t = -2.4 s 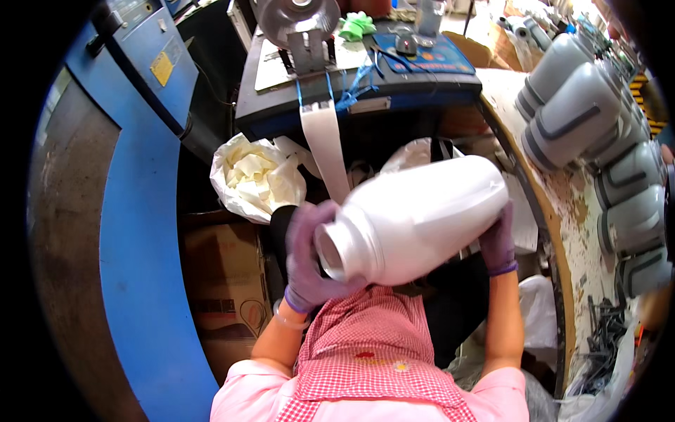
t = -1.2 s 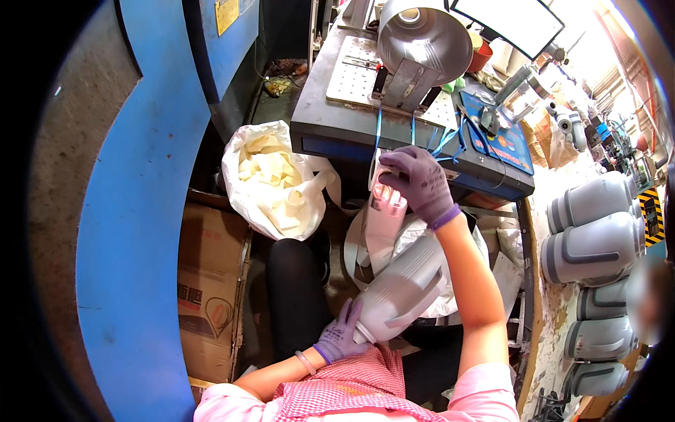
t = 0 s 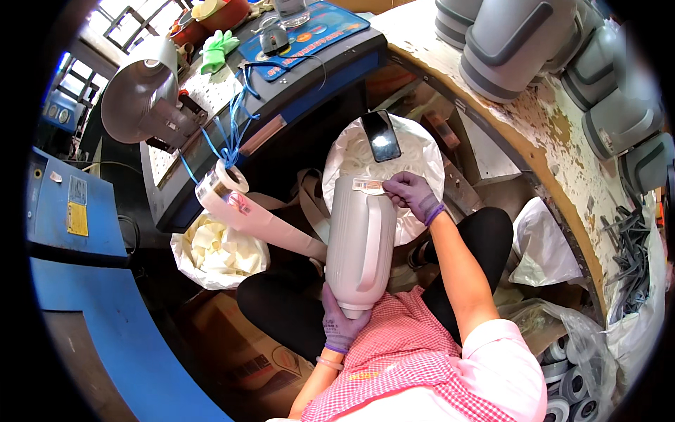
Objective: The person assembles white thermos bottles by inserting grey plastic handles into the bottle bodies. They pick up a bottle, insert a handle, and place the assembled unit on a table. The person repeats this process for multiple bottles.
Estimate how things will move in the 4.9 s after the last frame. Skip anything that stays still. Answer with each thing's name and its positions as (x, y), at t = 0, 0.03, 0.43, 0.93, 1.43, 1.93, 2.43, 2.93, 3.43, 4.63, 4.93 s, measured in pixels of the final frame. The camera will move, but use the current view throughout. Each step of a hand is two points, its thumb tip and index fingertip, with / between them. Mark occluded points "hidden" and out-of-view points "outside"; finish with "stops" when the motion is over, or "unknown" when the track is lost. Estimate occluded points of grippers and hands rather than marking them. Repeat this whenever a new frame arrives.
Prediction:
white thermos bottle body: (360, 245) (359, 245) (357, 244) (356, 252) (274, 15) (163, 46) (144, 88) stops
white thermos bottle body: (140, 95) (140, 95) (140, 95) (140, 95) (140, 95) (79, 194) (141, 296) (363, 348) (361, 327) (431, 369) (385, 379)
grey U-shaped plastic handle: hidden hidden hidden hidden hidden hidden hidden hidden hidden (545, 151) (401, 226)
left hand: (370, 309)/(326, 283) (370, 309)/(326, 283) (369, 309)/(322, 283) (312, 328)/(288, 294) (134, 137)/(124, 137) (117, 220)/(120, 210) (188, 325)/(170, 312) (261, 336)/(257, 256) (246, 307)/(227, 246) (379, 392)/(358, 380) (384, 408)/(360, 404)
right hand: (386, 182)/(389, 186) (386, 183)/(389, 186) (405, 185)/(415, 174) (400, 162)/(395, 133) (380, 59)/(362, 57) (197, 37)/(203, 35) (158, 139)/(169, 89) (413, 323)/(400, 267) (612, 267)/(615, 271) (550, 234)/(529, 261) (435, 262)/(416, 285)

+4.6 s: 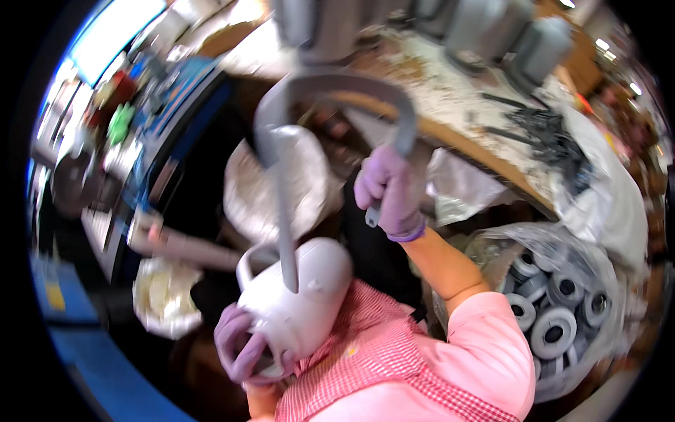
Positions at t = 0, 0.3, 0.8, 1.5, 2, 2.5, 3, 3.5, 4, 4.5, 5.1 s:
white thermos bottle body: (295, 304) (271, 329) (300, 327) (317, 315) (320, 320) (339, 314) (325, 313) (317, 238) (324, 267) (286, 250) (270, 243)
grey U-shaped plastic handle: (332, 84) (253, 203) (252, 223) (268, 233) (273, 237) (290, 223) (291, 216) (187, 309) (211, 326) (198, 323) (199, 302)
left hand: (294, 355)/(256, 340) (312, 373)/(277, 369) (264, 304)/(253, 277) (279, 320)/(274, 306) (285, 317)/(280, 305) (287, 297)/(302, 285) (278, 293)/(298, 285) (284, 311)/(230, 267) (243, 290)/(227, 262) (212, 292)/(194, 268) (187, 292)/(183, 265)
right hand: (382, 146)/(381, 181) (296, 222)/(286, 246) (319, 235)/(292, 238) (323, 264)/(301, 245) (330, 266)/(309, 246) (359, 244)/(335, 223) (356, 240)/(335, 233) (305, 350)/(283, 316) (500, 284)/(518, 275) (488, 314)/(490, 295) (495, 309)/(506, 297)

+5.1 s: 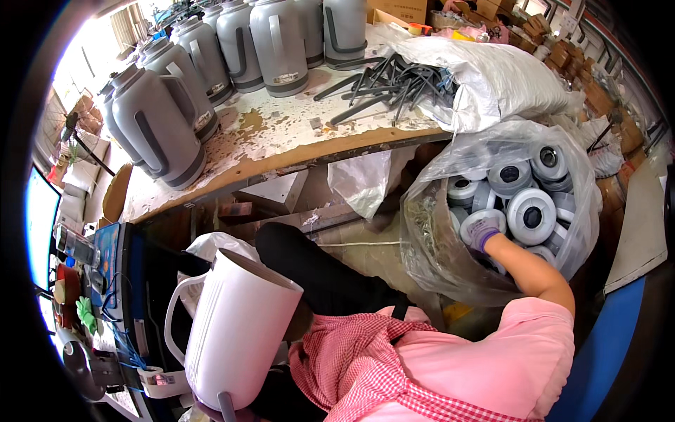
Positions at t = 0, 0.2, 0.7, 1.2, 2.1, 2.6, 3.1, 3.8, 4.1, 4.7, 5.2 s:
white thermos bottle body: (241, 329) (242, 325) (238, 327) (235, 335) (238, 321) (443, 234) (429, 202) (281, 303) (271, 316) (244, 304) (211, 348)
grey U-shaped plastic handle: (227, 407) (230, 407) (229, 410) (227, 415) (226, 414) (357, 299) (345, 279) (230, 403) (224, 407) (167, 417) hidden
grey and white round thermos base: hidden hidden hidden hidden (516, 165) (534, 164) (529, 200) (358, 214) (342, 231) (329, 216) (276, 257)
small printed sticker: hidden hidden hidden hidden hidden hidden hidden (283, 227) (285, 226) (292, 224) (255, 262)
left hand: (211, 403)/(197, 386) (213, 401)/(197, 387) (221, 403)/(206, 396) (217, 413)/(203, 396) (216, 390)/(196, 389) (383, 269)/(373, 249) (358, 242)/(371, 238) (231, 363)/(214, 350) (221, 372)/(221, 356) (196, 396)/(162, 368) outside/(160, 401)
right hand: (470, 247)/(472, 230) (480, 257)/(478, 233) (446, 217)/(458, 190) (457, 186)/(457, 179) (506, 195)/(514, 174) (520, 186)/(539, 173) (553, 216)/(546, 197) (383, 271)/(363, 207) (361, 294)/(338, 237) (318, 213)/(303, 214) (262, 247)/(266, 265)

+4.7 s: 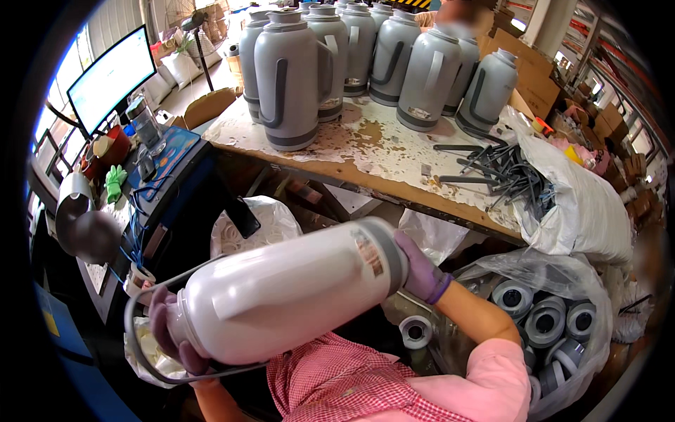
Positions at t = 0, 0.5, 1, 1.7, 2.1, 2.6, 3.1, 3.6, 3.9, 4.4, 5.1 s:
white thermos bottle body: (287, 295) (227, 312) (238, 341) (424, 98) (431, 92) stops
white thermos bottle body: hidden hidden hidden hidden hidden hidden outside outside outside (234, 356) (279, 357)
grey U-shaped plastic handle: (135, 338) (91, 362) (100, 350) hidden hidden hidden hidden hidden hidden hidden hidden
grey and white round thermos base: (388, 255) (319, 261) (336, 362) (405, 159) (413, 136) stops
light grey plastic sprue piece: hidden hidden hidden hidden hidden hidden hidden hidden hidden (136, 323) (156, 283)
small printed sticker: (368, 253) (319, 263) hidden hidden hidden hidden hidden hidden hidden hidden (401, 129)
left hand: (180, 340)/(160, 294) (147, 372)/(139, 321) (91, 326)/(122, 302) (156, 371)/(146, 351) outside outside outside outside outside/(226, 419) (161, 370)/(169, 335) (235, 358)/(250, 294)
right hand: (393, 255)/(373, 245) (321, 251)/(311, 265) (307, 344)/(293, 331) (421, 129)/(430, 126) (365, 166)/(375, 148) (241, 235)/(252, 211) (243, 233)/(257, 205) (261, 271)/(263, 244) (245, 339)/(233, 316) (312, 345)/(291, 343) (254, 345)/(254, 332)

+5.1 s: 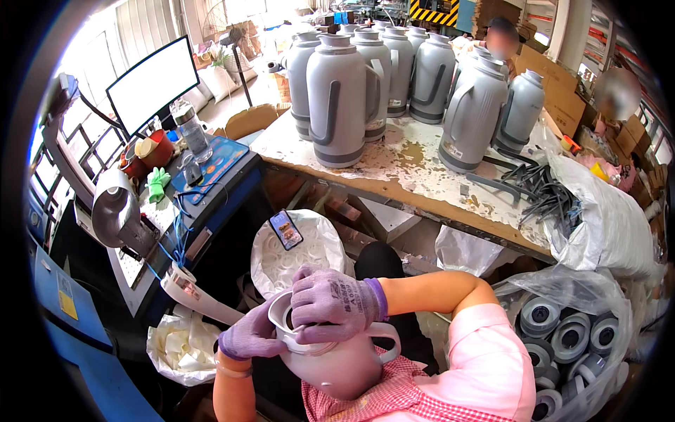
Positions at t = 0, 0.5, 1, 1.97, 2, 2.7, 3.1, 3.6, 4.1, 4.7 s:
white thermos bottle body: (329, 353) (285, 341) (238, 349) (269, 339) (268, 338) (254, 337) (249, 324) (286, 327) (287, 323) (295, 326)
light grey plastic sprue piece: (221, 273) (351, 172) hidden hidden hidden hidden hidden hidden hidden hidden
small printed sticker: hidden hidden hidden hidden hidden hidden hidden (176, 278) (264, 261) (289, 274)
white sealing ring: hidden hidden hidden (297, 316) (298, 314) (280, 334) hidden hidden hidden hidden
left hand: (287, 352)/(305, 294) (278, 338)/(267, 294) (256, 382)/(213, 350) (302, 355)/(270, 324) (302, 352)/(266, 322) (305, 337)/(261, 317) (259, 365)/(195, 352) (316, 372)/(274, 367) (320, 376)/(275, 365) (320, 380)/(276, 371)
right hand: (307, 340)/(309, 328) (345, 152)/(320, 128) (292, 254)/(296, 247) (312, 333)/(302, 326) (314, 332)/(304, 323) (296, 342)/(289, 338) (332, 237)/(317, 234) (188, 280)/(180, 274) (269, 257)/(270, 257) (302, 268)/(305, 271)

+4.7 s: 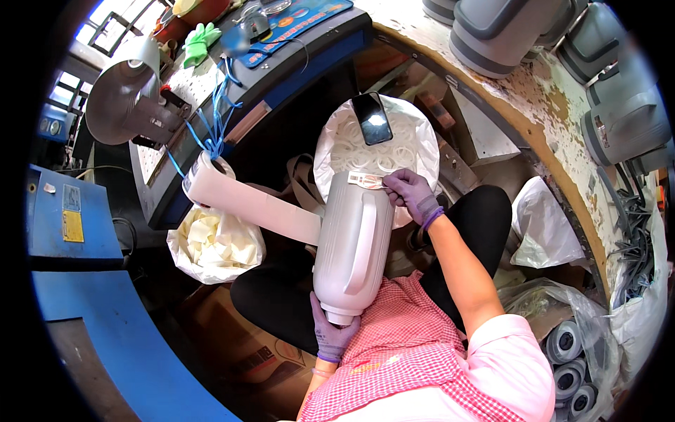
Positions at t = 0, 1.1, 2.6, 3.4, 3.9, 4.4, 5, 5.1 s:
white thermos bottle body: (124, 95) (124, 95) (231, 249) (345, 297) (370, 318) (394, 347) (367, 359) (368, 358)
white thermos bottle body: (353, 246) (319, 275) (124, 93) stops
grey U-shaped plastic handle: hidden hidden hidden (623, 209) (643, 220) (543, 178) (331, 254) (300, 277)
left hand: (359, 317)/(313, 292) (244, 331)/(243, 304) (217, 331)/(208, 295) (269, 363)/(240, 258) (314, 388)/(264, 320) (392, 400)/(363, 385) (396, 404)/(371, 406) (390, 408)/(368, 409)
right hand: (386, 177)/(388, 181) (401, 202)/(375, 170) (285, 259)/(252, 171) (621, 215)/(611, 215) (634, 185)/(635, 184) (562, 255)/(532, 267) (387, 279)/(379, 296) (406, 303)/(396, 319)

